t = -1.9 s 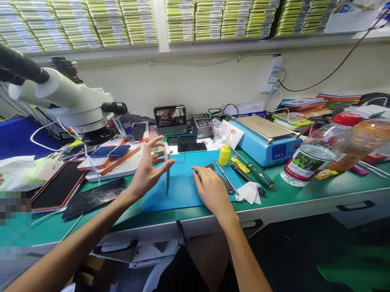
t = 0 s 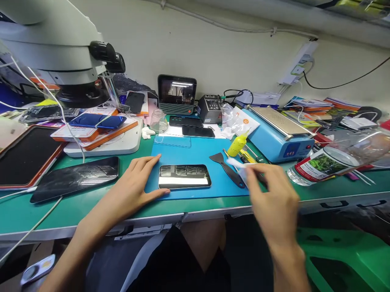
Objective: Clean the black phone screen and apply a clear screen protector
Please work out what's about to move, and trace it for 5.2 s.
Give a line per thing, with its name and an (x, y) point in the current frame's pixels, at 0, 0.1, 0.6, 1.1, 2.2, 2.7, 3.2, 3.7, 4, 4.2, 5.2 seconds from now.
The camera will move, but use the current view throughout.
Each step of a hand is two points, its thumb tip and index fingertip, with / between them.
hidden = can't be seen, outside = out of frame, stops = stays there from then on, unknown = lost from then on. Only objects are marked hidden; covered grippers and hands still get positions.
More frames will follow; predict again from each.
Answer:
white cleaning wipe: (239, 167) (205, 164) (191, 167) (195, 166) (191, 167) (184, 171) (181, 178) (175, 181) (170, 166) (169, 169) (166, 181)
left hand: (167, 188)/(161, 156) (168, 187)/(162, 157) (167, 187)/(163, 164) (168, 188)/(162, 164) (168, 188)/(162, 164) (168, 188)/(162, 164) (168, 188)/(163, 164) (168, 188)/(164, 164) (165, 186)/(163, 164) (166, 186)/(164, 165) (167, 190)/(162, 156)
right hand: (248, 171)/(246, 170) (219, 177)/(216, 175) (185, 191)/(190, 166) (187, 185)/(195, 164) (185, 187)/(191, 167) (176, 195)/(184, 171) (170, 207)/(179, 178) (166, 212)/(174, 181) (161, 188)/(171, 165) (159, 194)/(169, 169) (160, 214)/(166, 183)

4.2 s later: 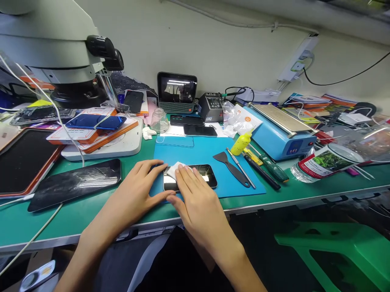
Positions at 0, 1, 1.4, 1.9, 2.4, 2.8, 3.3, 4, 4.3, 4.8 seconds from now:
white cleaning wipe: (174, 170) (172, 183) (166, 168) (167, 182) (165, 166) (167, 181) (170, 168) (178, 165) (188, 179) (196, 175)
left hand: (171, 188)/(168, 166) (172, 191)/(167, 157) (166, 187)/(166, 157) (159, 190)/(170, 160) (149, 188)/(168, 160) (149, 185)/(171, 165) (151, 185)/(171, 167) (155, 181)/(171, 166) (156, 180)/(173, 163) (156, 179)/(174, 161)
right hand: (166, 198)/(174, 171) (168, 218)/(172, 185) (159, 193)/(166, 169) (159, 217)/(164, 185) (156, 190)/(162, 165) (152, 223)/(166, 184) (158, 192)/(167, 166) (171, 187)/(177, 164) (183, 208)/(187, 182) (197, 199)/(196, 174)

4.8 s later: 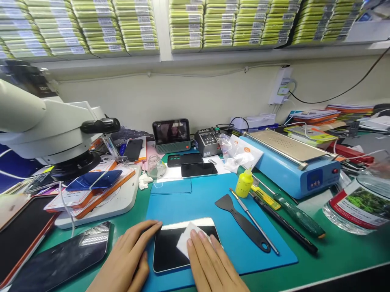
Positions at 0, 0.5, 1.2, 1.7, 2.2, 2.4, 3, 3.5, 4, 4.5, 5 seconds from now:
white cleaning wipe: (187, 239) (196, 228) (207, 236) (219, 241) (231, 225) (238, 237) (233, 235) stops
clear screen protector: (171, 187) (171, 187) (171, 187) (173, 187) (159, 192) (166, 215) (173, 289) (174, 269) (177, 254) (179, 242) (183, 240)
left hand: (142, 248)/(162, 221) (142, 247)/(160, 224) (169, 195)/(170, 179) (172, 191)/(173, 178) (161, 204)/(154, 177) (164, 233)/(158, 197) (153, 279)/outside outside/(122, 214) (151, 283)/(151, 235) (157, 264)/(153, 224) (159, 263)/(157, 223)
right hand: (188, 286)/(188, 239) (192, 276)/(194, 235) (225, 255)/(208, 246) (244, 250)/(223, 242) (249, 247)/(239, 211) (259, 261)/(232, 228) outside outside/(205, 240) (211, 288)/(193, 227) (208, 258)/(206, 205) (209, 260)/(208, 212)

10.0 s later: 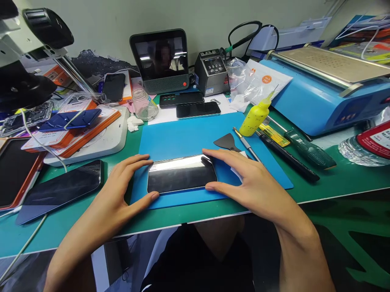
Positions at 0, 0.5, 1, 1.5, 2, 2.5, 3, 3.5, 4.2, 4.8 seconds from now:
left hand: (156, 190)/(152, 162) (158, 188)/(153, 162) (158, 188)/(154, 162) (157, 186)/(154, 162) (157, 187)/(154, 162) (157, 188)/(154, 161) (154, 188)/(154, 161) (142, 179)/(146, 156) (129, 194)/(137, 187) (128, 200)/(148, 187)

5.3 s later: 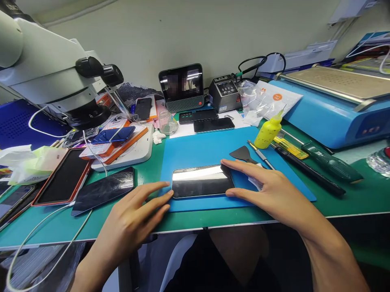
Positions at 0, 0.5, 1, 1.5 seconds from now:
left hand: (162, 204)/(174, 194) (179, 196)/(175, 186) (179, 194)/(175, 168) (180, 195)/(175, 168)

